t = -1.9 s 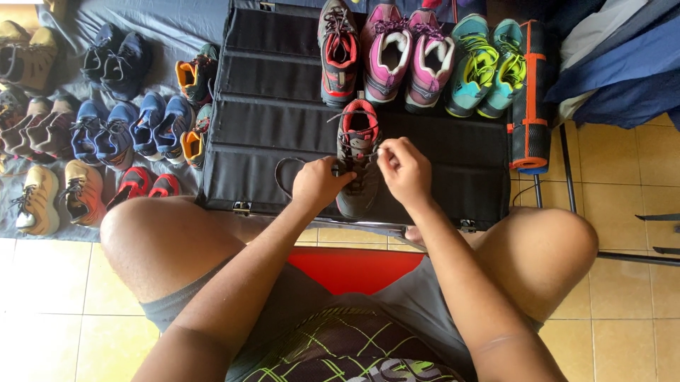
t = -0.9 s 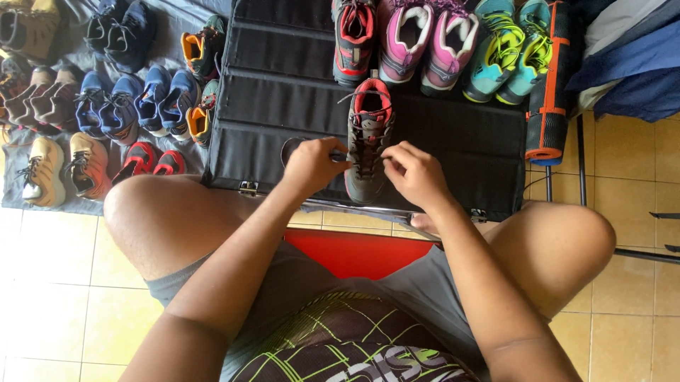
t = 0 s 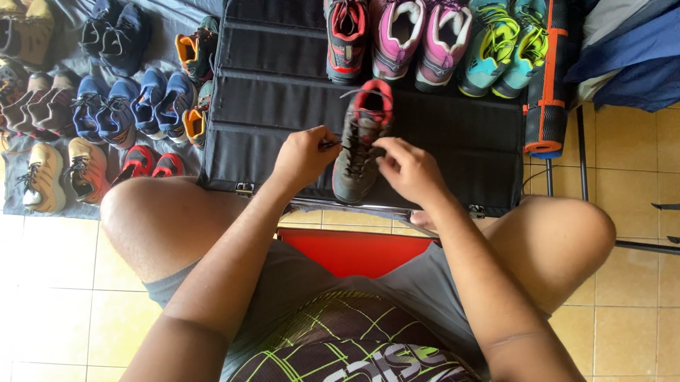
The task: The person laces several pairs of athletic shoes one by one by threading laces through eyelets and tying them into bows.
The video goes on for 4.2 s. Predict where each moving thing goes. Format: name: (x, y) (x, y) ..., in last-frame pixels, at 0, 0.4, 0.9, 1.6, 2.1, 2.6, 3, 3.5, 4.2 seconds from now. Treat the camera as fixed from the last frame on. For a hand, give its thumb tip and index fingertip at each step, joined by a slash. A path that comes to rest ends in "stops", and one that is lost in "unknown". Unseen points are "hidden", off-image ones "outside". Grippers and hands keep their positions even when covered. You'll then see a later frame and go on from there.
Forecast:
black shoelace: (353, 151) (342, 143) (341, 147) (344, 149) (346, 151) (349, 151) (359, 149) (376, 147) (360, 147)
left hand: (341, 146)/(331, 145) (316, 134)/(312, 128) (305, 123)/(304, 122) (339, 150)/(337, 148) (340, 153)/(339, 152) (347, 170)/(347, 124) (357, 171)/(351, 122) (360, 174)/(349, 125) (358, 183)/(347, 126)
right hand: (379, 160)/(375, 144) (367, 169)/(367, 164) (363, 166)/(368, 157) (355, 156)/(354, 149) (353, 149)/(349, 149) (354, 151)/(354, 149) (394, 146)/(392, 143) (480, 111)/(477, 108) (363, 156)/(365, 155)

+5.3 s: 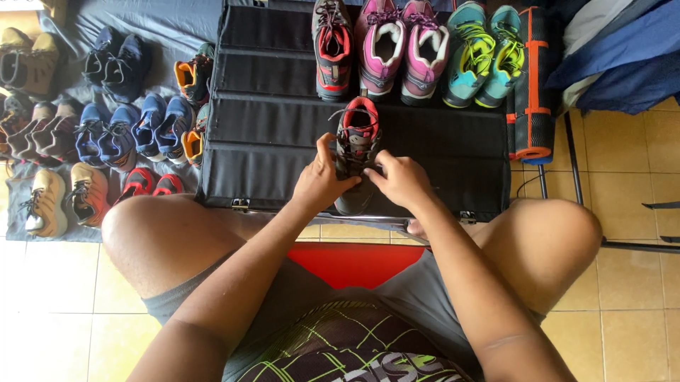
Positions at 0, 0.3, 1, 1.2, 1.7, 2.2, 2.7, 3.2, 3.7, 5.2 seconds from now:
black shoelace: (360, 162) (368, 163) (372, 158) (372, 158) (372, 154) (374, 155) (372, 154) (366, 156) (348, 148) (350, 159)
left hand: (359, 182)/(334, 138) (358, 179)/(333, 143) (363, 167)/(361, 163) (363, 160)/(362, 162) (369, 157)/(367, 157) (369, 159)/(367, 159) (369, 158)/(367, 158) (365, 159)/(362, 159) (285, 133)/(281, 129) (323, 162)/(316, 160)
right hand: (369, 174)/(376, 166) (398, 162)/(395, 163) (385, 158)/(383, 155) (384, 159)/(381, 152) (385, 156)/(384, 151) (384, 157)/(385, 156) (382, 155)/(380, 149) (370, 162)/(371, 146) (377, 166)/(378, 148) (391, 159)/(376, 144)

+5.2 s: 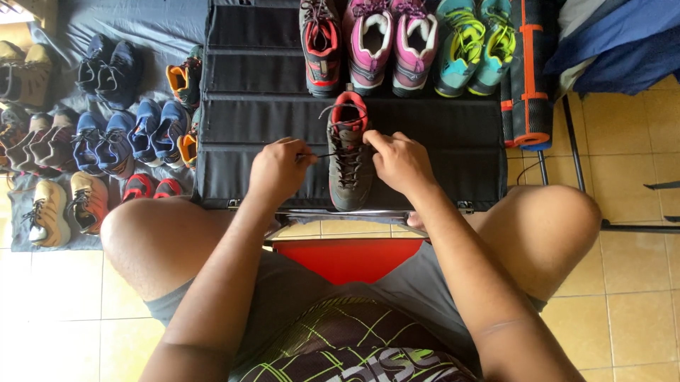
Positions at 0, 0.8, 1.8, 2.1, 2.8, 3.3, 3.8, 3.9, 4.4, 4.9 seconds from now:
left hand: (313, 160)/(305, 159) (319, 143)/(324, 138) (348, 163)/(350, 156) (350, 159)/(346, 151) (343, 160)/(341, 155) stops
right hand: (381, 154)/(365, 139) (326, 208)/(317, 180) (370, 163)/(362, 148) (352, 165)/(349, 156) (363, 152)/(362, 154) (361, 152)/(360, 154) (361, 154)/(363, 157) (361, 154)/(363, 157) (358, 155)/(358, 157) (355, 152)/(352, 151)

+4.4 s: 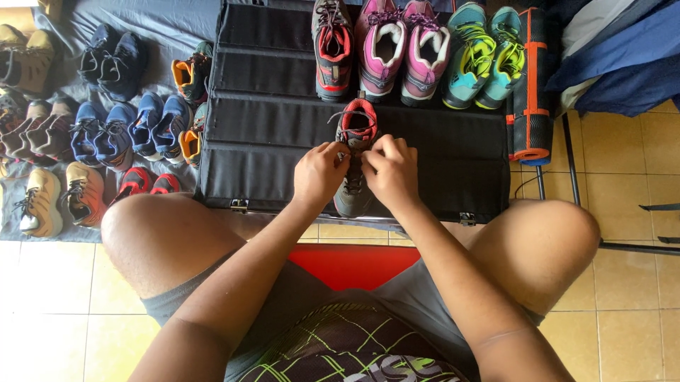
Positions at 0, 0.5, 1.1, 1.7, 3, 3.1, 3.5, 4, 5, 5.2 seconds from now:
black shoelace: (354, 168) (354, 165) (354, 161) (346, 161) (343, 164) (340, 164) (338, 155) (335, 150) stops
left hand: (347, 159)/(345, 154) (348, 160)/(346, 156) (350, 155)/(346, 155) (259, 112)/(253, 115) (297, 138)/(292, 138) (296, 132)/(299, 138) (322, 146)/(324, 131) (336, 147)/(332, 140) (336, 141)/(327, 125) (335, 141)/(328, 128)
right hand: (366, 160)/(366, 161) (363, 156)/(361, 155) (360, 157)/(362, 154) (365, 165)/(368, 156) (380, 163)/(367, 154) (380, 162)/(369, 155) (350, 157)/(346, 153) (343, 155)/(334, 147) (345, 151)/(333, 143) (349, 152)/(338, 146)

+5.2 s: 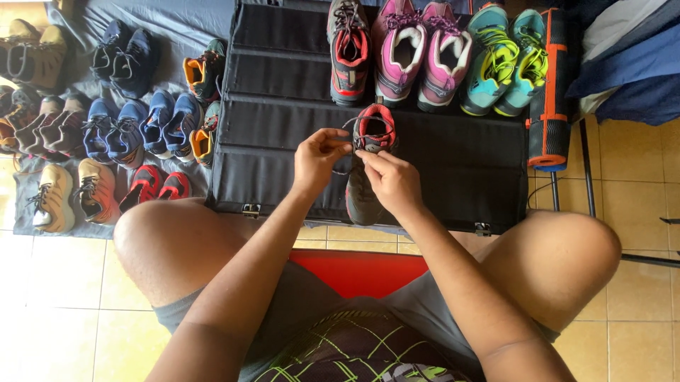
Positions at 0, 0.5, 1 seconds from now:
left hand: (353, 148)/(346, 134) (355, 151)/(348, 139) (343, 161)/(349, 140)

